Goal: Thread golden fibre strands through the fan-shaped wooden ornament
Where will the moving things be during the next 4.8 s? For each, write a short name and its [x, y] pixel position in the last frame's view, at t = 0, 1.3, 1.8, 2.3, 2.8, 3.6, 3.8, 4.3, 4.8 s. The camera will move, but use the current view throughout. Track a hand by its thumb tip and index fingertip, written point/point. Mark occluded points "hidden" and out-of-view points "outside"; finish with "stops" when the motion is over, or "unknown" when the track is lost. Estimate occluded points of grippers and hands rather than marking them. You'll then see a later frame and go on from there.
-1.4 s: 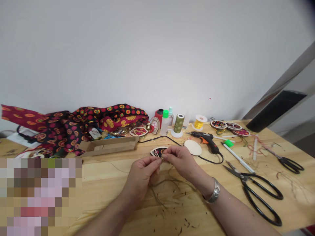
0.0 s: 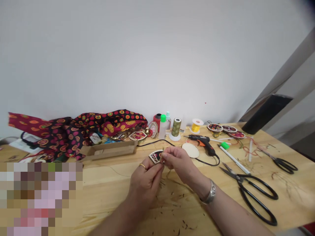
left hand: [160, 169]/[166, 165] [158, 165]/[161, 157] [159, 165]/[160, 165] [158, 166]/[158, 167] stops
right hand: [162, 155]/[164, 160] [160, 161]/[161, 164] [159, 161]/[160, 164] [158, 163]/[160, 165] stops

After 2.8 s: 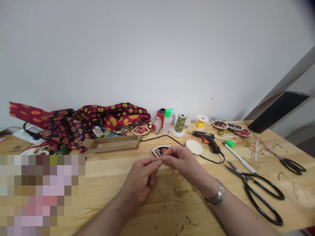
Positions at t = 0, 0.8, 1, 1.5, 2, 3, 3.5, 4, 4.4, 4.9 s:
left hand: [163, 161]/[164, 163] [161, 161]/[162, 162] [161, 160]/[162, 161] [162, 161]/[162, 162] [162, 161]/[161, 163] [157, 156]/[156, 163] [160, 158]/[157, 162] [163, 162]/[164, 166] [167, 163]/[169, 166] [167, 163]/[171, 164]
right hand: [162, 158]/[164, 160] [161, 157]/[162, 160] [161, 157]/[162, 160] [162, 157]/[164, 160] [161, 158]/[163, 161] [160, 184]/[156, 186] [164, 152]/[161, 152] [164, 155]/[164, 159] [164, 155]/[163, 159] [166, 156]/[169, 162]

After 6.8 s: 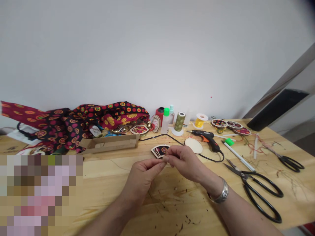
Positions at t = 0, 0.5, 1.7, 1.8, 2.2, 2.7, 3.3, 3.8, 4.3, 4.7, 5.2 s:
golden fibre strands: [164, 163] [163, 162] [162, 163] [163, 163] [160, 171] [165, 164] [168, 162] [163, 161] stops
left hand: [166, 163]/[168, 163] [164, 161]/[166, 162] [163, 162]/[165, 164] [163, 161]/[164, 166] [160, 164]/[159, 168] [165, 168]/[168, 172] [151, 158]/[151, 150] [161, 161]/[163, 148] [163, 162]/[166, 159] [163, 163]/[165, 159] [163, 163]/[165, 164]
right hand: [165, 157]/[169, 164] [162, 157]/[164, 161] [164, 157]/[165, 160] [165, 156]/[166, 159] [166, 154]/[166, 158] [165, 154]/[165, 158] [169, 148]/[173, 152] [163, 158]/[166, 163] [164, 158]/[164, 162] [163, 159]/[164, 162] [162, 160]/[164, 163]

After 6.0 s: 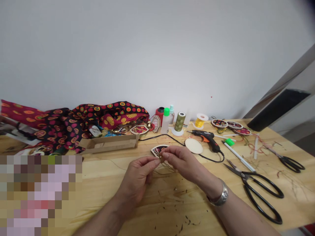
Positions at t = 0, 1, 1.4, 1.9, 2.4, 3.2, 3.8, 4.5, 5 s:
golden fibre strands: [161, 162] [153, 170] [159, 164] [160, 163] [162, 162] [163, 160] [162, 160] [161, 163] [165, 164]
left hand: [160, 160]/[161, 162] [156, 157]/[156, 160] [159, 159]/[159, 161] [161, 161]/[162, 164] [163, 162]/[165, 161] [161, 160]/[163, 162] [162, 161]/[162, 165] [160, 164]/[159, 167] [164, 168]/[168, 170]
right hand: [164, 155]/[161, 161] [156, 203]/[158, 204] [168, 146]/[164, 150] [161, 160]/[158, 162] [162, 158]/[163, 162] [165, 155]/[166, 159] stops

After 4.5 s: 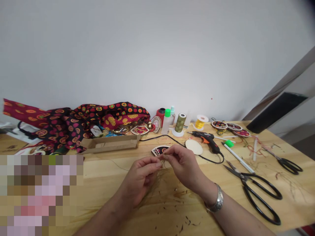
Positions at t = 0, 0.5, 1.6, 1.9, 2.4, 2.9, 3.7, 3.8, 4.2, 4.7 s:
golden fibre strands: [162, 163] [167, 164] [177, 153] [161, 163] [163, 161] [162, 161] [163, 164] [163, 164] [164, 166] [158, 165]
left hand: [161, 164]/[160, 167] [166, 168]/[169, 170] [141, 150]/[138, 149] [157, 158]/[162, 149] [164, 162]/[165, 154] [162, 162]/[163, 160] [164, 164]/[164, 165] [164, 165]/[164, 167] [162, 161]/[160, 166] [158, 157]/[159, 159]
right hand: [167, 155]/[164, 157] [167, 155]/[165, 158] [178, 142]/[180, 146] [165, 157]/[166, 160] [164, 157]/[164, 160] [162, 157]/[162, 159] [162, 160]/[164, 162] [162, 161]/[165, 163] [166, 155]/[165, 164] [167, 163]/[171, 174]

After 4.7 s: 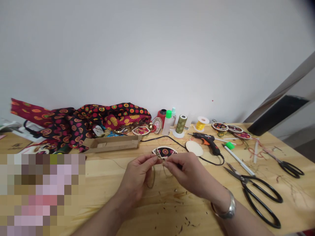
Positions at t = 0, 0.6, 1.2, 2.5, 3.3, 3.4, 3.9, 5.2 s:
golden fibre strands: [158, 165] [154, 171] [152, 182] [154, 182] [154, 182] [154, 182] [155, 182] [165, 167]
left hand: [159, 158]/[159, 160] [158, 158]/[157, 160] [161, 161]/[161, 165] [162, 162]/[163, 165] [163, 162]/[163, 167] [164, 162]/[163, 168] [164, 163]/[163, 168] [165, 167]/[168, 169]
right hand: [167, 163]/[171, 175] [159, 199]/[160, 201] [164, 153]/[156, 154] [161, 159]/[161, 161] [163, 157]/[164, 159] [163, 158]/[164, 160] [163, 159]/[165, 160] [166, 156]/[166, 159]

